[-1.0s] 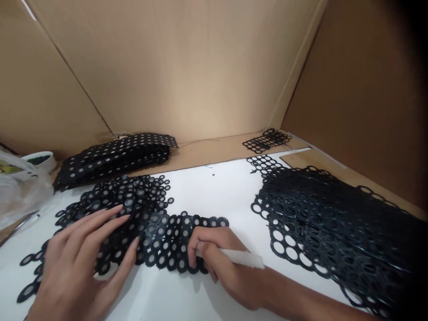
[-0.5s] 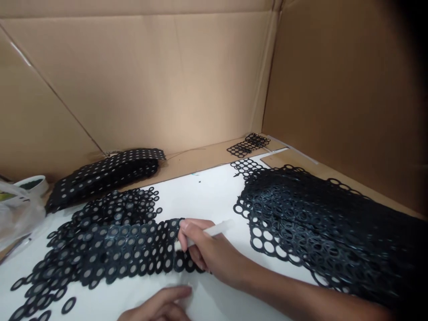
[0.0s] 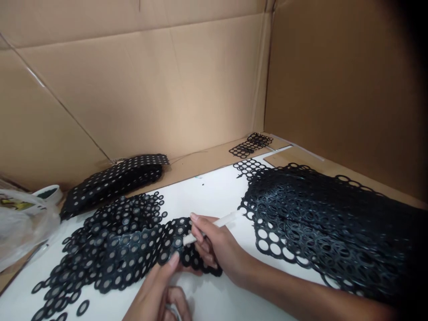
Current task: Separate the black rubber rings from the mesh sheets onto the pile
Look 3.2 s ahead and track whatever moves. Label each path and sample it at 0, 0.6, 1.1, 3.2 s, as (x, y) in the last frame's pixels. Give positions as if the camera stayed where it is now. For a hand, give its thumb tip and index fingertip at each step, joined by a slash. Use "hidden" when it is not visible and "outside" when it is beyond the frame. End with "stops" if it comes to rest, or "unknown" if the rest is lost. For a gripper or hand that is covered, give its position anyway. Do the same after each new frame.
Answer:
black rubber ring sheet: (160, 248) (154, 245) (155, 241) (142, 245)
white craft knife: (207, 229) (221, 225) (213, 239) (222, 242)
left hand: (177, 248)/(193, 268) (174, 248)/(180, 288) (177, 250)/(168, 312) unknown
right hand: (191, 212)/(200, 240) (200, 207)/(213, 242) (199, 234)/(198, 258) (203, 235)/(209, 255)

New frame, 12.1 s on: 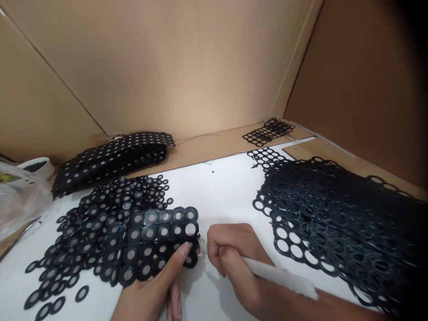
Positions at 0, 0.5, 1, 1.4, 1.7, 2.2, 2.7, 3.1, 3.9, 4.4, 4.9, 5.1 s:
black rubber ring sheet: (132, 243) (131, 244) (131, 245) (132, 247) (128, 240) (144, 247) outside outside outside outside outside outside
white craft knife: (259, 268) (258, 276) (258, 272) (248, 272) (256, 218) (242, 212) outside outside outside outside outside outside
right hand: (219, 246)/(228, 272) (220, 248)/(229, 272) (216, 249)/(226, 274) (211, 252)/(219, 274) (223, 207)/(227, 230) (199, 221)/(219, 215) outside outside outside outside outside outside

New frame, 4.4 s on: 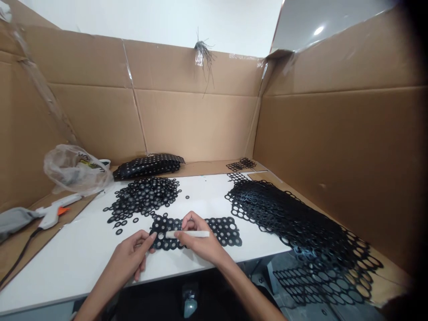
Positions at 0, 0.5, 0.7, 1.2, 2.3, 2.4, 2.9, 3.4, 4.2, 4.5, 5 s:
black rubber ring sheet: (195, 232) (196, 232) (197, 232) (195, 230) (191, 230) (191, 230) (189, 230) (186, 229) (179, 230) stops
white craft knife: (187, 235) (179, 243) (176, 246) (180, 242) (181, 246) (176, 249) (189, 241) (191, 242) (194, 241) (186, 245) (183, 247)
left hand: (157, 234)/(151, 249) (156, 235)/(155, 239) (156, 239)/(156, 239) (154, 235)/(154, 238) (151, 237)/(150, 239) (151, 237)/(150, 240) (146, 236)/(146, 236) (147, 235)/(147, 240) (155, 232)/(152, 254) (162, 235)/(153, 253) (159, 236)/(151, 257)
right hand: (175, 234)/(183, 230) (168, 241)/(175, 237) (166, 242)/(174, 240) (167, 239)/(177, 237) (168, 244)/(173, 241) (165, 247)/(169, 244) (177, 241)/(179, 237) (178, 238)/(175, 236) (181, 238)/(176, 234) (174, 239)/(170, 238) (169, 239)/(167, 239)

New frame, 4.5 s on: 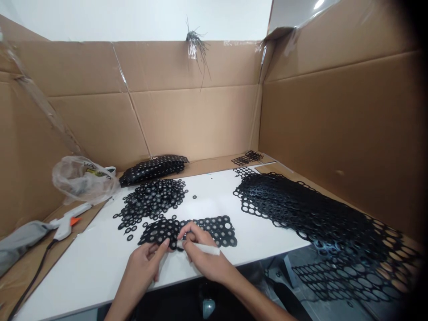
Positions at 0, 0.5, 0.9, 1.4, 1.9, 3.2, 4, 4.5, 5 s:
white craft knife: (197, 247) (195, 250) (194, 255) (191, 256) (199, 244) (207, 242) (202, 244) (200, 243) (206, 234)
left hand: (172, 239)/(165, 256) (169, 240)/(164, 261) (168, 240)/(156, 270) (169, 243)/(152, 277) (163, 236)/(159, 257) (170, 239)/(155, 256) (177, 237)/(171, 253) (182, 236)/(175, 255) (181, 234)/(177, 249)
right hand: (185, 242)/(180, 241) (180, 243)/(178, 242) (179, 249)/(174, 246) (177, 248)/(173, 244) (186, 242)/(182, 232) (194, 236)/(186, 235) (190, 239)/(184, 235) (188, 238)/(184, 230) (196, 233)/(190, 226)

